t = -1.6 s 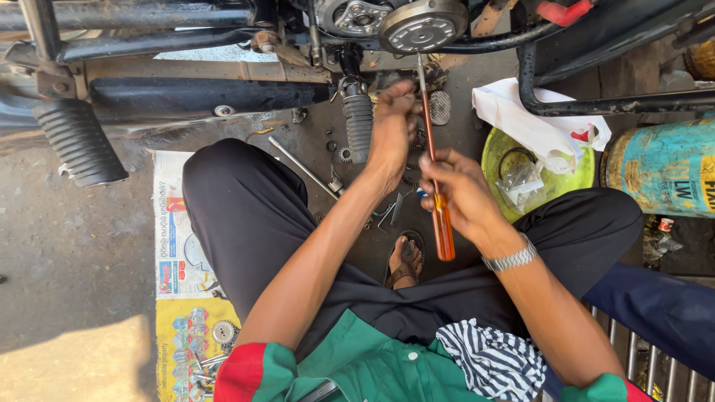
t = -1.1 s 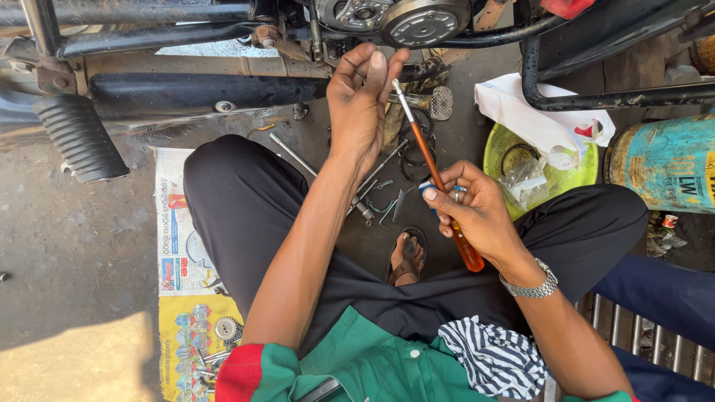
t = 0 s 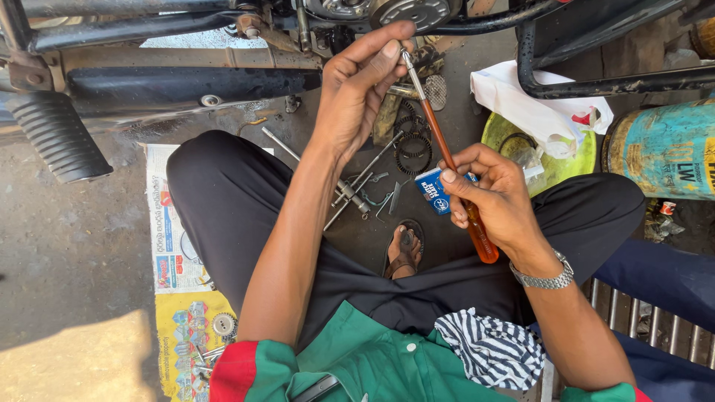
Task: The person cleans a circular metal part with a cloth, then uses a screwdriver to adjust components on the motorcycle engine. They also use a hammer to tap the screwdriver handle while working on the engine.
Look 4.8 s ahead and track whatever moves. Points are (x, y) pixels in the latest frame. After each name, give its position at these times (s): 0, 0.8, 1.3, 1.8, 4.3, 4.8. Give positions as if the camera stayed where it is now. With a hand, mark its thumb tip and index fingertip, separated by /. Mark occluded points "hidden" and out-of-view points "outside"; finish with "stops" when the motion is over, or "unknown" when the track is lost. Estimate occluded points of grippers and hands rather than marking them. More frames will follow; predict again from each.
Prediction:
orange screwdriver shaft: (431, 116) (405, 112) (405, 109) (399, 108) hidden (390, 114)
orange screwdriver handle: (479, 234) (436, 229) (427, 220) (413, 220) hidden (415, 180)
left hand: (395, 51)/(405, 29) (382, 49)/(389, 43) (391, 60)/(387, 30) (387, 69)/(399, 76) (375, 32)/(374, 27) (331, 63)/(337, 37)
right hand: (445, 175)/(447, 171) (412, 161)/(413, 162) (406, 144)/(406, 149) (404, 131)/(396, 137) (331, 55)/(323, 64) (400, 145)/(387, 145)

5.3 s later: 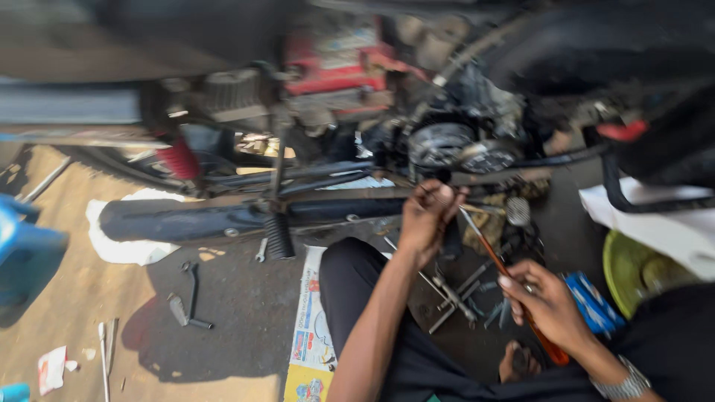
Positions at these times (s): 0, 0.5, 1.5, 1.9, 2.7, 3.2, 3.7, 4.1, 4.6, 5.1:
orange screwdriver shaft: (487, 247) (487, 254) (491, 258) (497, 256) (497, 254) (523, 225) (525, 222) (528, 220) (532, 224) (533, 217)
orange screwdriver handle: (545, 338) (548, 341) (557, 359) (571, 363) (547, 351) (549, 336) (545, 328) (551, 331) (556, 320) (554, 304)
left hand: (447, 195)/(440, 187) (453, 200)/(449, 185) (459, 207)/(454, 192) (464, 204)/(456, 189) (470, 205)/(468, 191) (512, 192)/(515, 181) (517, 190)/(527, 187) (529, 214)/(538, 208) (532, 209)/(539, 203) (529, 200)/(537, 199)
right hand: (507, 283)/(505, 284) (505, 287)/(506, 289) (517, 291)/(507, 297) (530, 283)/(509, 297) (515, 285)/(500, 285) (532, 260)/(516, 263) (536, 251)/(518, 253) (542, 249)/(529, 254) (541, 242)/(525, 246) (526, 215)/(503, 217)

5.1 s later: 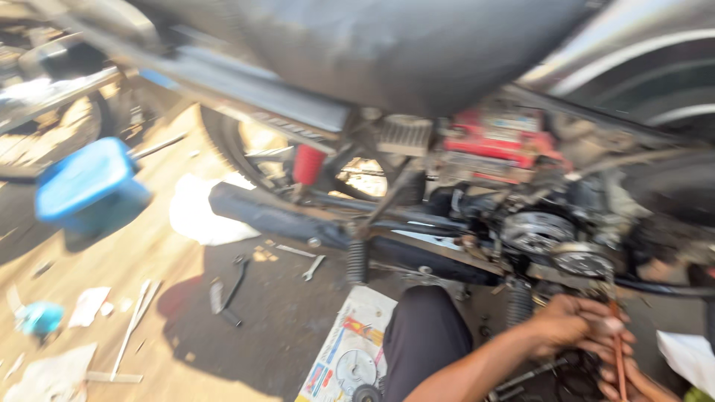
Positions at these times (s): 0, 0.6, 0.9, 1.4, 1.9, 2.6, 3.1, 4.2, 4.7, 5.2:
orange screwdriver shaft: (618, 341) (616, 341) (616, 340) (613, 341) (617, 350) (618, 348) (618, 357) hidden hidden outside
left hand: (617, 321)/(624, 323) (618, 325)/(619, 324) (619, 324)/(629, 326) (617, 338)/(625, 328) (623, 342)/(627, 326) (623, 346)/(636, 338) (618, 348)/(631, 339) (634, 363)/(631, 346) unknown
right hand: (611, 336)/(584, 328) (621, 356)/(603, 356) (628, 368)/(601, 369) (624, 378)/(593, 377) (628, 385)/(602, 384) (631, 396)/(602, 396) outside outside unknown

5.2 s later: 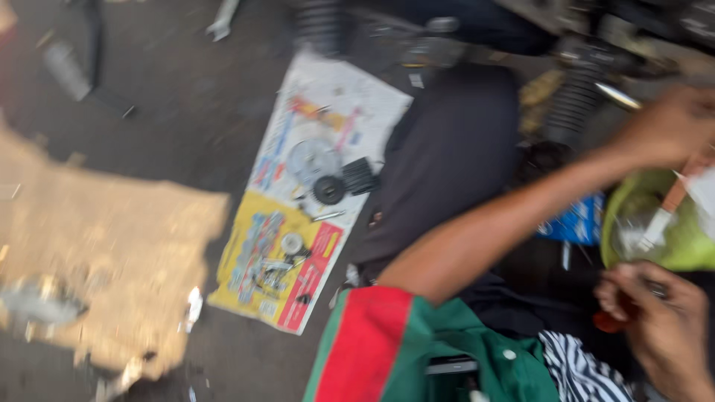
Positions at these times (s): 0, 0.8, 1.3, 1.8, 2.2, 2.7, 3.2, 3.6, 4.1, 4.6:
orange screwdriver shaft: (674, 195) (569, 156) (554, 135) (598, 148) (598, 129) (586, 158) (606, 152) (623, 156) stops
orange screwdriver handle: (620, 310) hidden hidden hidden hidden hidden outside outside outside outside
steel ball-peen hammer: hidden hidden (565, 283) (581, 310) (595, 334) outside (673, 333) (652, 343) (644, 331) (644, 341)
left hand: outside (628, 110)/(632, 93) (607, 98)/(596, 87) (645, 110)/(645, 101) (635, 99)/(635, 98) (646, 100)/(662, 90) (652, 90)/(675, 83) (668, 91)/(690, 75) (672, 89)/(697, 75) (671, 89)/(699, 77)
right hand: (622, 271)/(610, 286) outside/(538, 385) (558, 272)/(566, 273) (541, 279)/(549, 277) (591, 343)/(601, 336) (691, 328)/(714, 322) (711, 367)/(682, 308) (683, 357)/(616, 300) (672, 358)/(609, 298) (673, 361)/(607, 302)

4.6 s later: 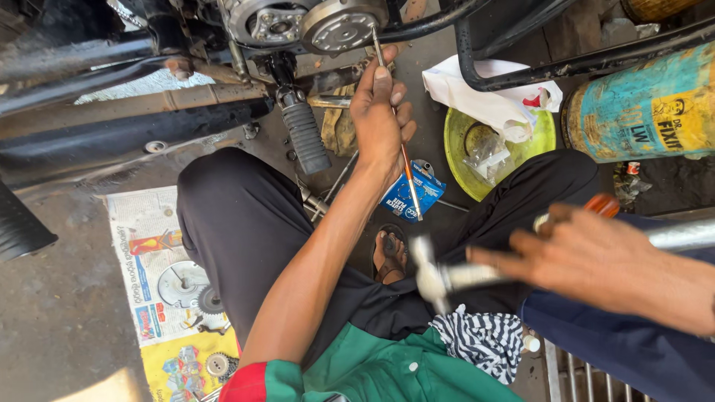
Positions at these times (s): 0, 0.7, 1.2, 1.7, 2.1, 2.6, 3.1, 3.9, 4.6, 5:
orange screwdriver shaft: (399, 132) (398, 128) (400, 130) (402, 127) (402, 128) (404, 134) (399, 131) (398, 108) (392, 113) (393, 111)
orange screwdriver handle: (597, 211) (596, 218) (601, 208) (541, 228) (496, 243) (444, 260) (426, 236) (424, 206) (421, 215) (417, 212)
steel ball-peen hammer: (520, 266) (518, 268) (513, 259) (461, 209) hidden hidden hidden hidden hidden hidden
blue clutch plate box: (412, 192) (412, 192) (412, 192) (412, 192) (399, 209) (368, 150) stops
left hand: (383, 68)/(397, 47) (383, 69)/(396, 50) (382, 68)/(395, 50) (385, 68)/(387, 45) (386, 72)/(389, 50) (385, 69)/(394, 49) (385, 70)/(396, 47) (385, 68)/(396, 48) (334, 2)/(355, 37) (322, 8)/(353, 21)
right hand: (548, 268)/(477, 251) (545, 264)/(478, 250) (548, 262)/(476, 248) (453, 213)/(439, 210) (385, 187)/(375, 170) (423, 253)/(406, 218) (407, 215)/(407, 173) (430, 182)/(404, 202) (410, 185)/(402, 214) (411, 175)/(404, 208)

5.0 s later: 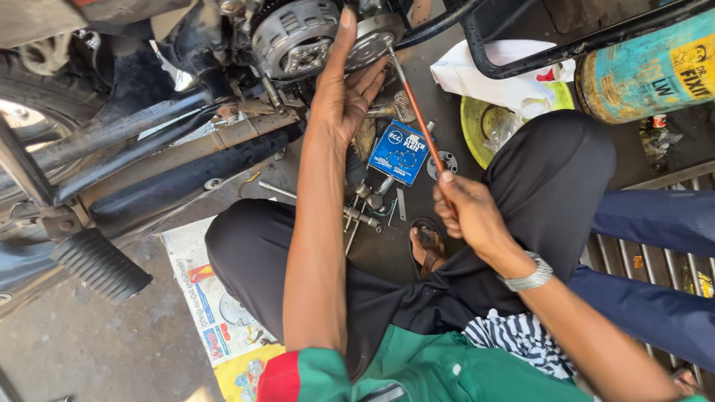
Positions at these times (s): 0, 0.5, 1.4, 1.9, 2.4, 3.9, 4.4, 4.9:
orange screwdriver shaft: (418, 114) (422, 109) (416, 128) (397, 133) (392, 129) (390, 126) (389, 125) (395, 136)
orange screwdriver handle: (456, 204) (465, 196) (457, 218) (436, 213) (429, 214) (429, 212) (425, 212) (424, 220)
left hand: (344, 35)/(367, 36) (347, 45)/(373, 52) (330, 41)/(368, 42) (330, 52)/(358, 52) (331, 54)/(371, 53) (340, 50)/(378, 51) (334, 43)/(366, 46) (345, 48)/(381, 55)
right hand: (445, 171)/(442, 202) (455, 168)/(458, 209) (450, 179)/(429, 206) (426, 176)/(410, 198) (428, 174)/(404, 201) (430, 186)/(410, 190) (421, 186)/(412, 214) (426, 193)/(426, 226)

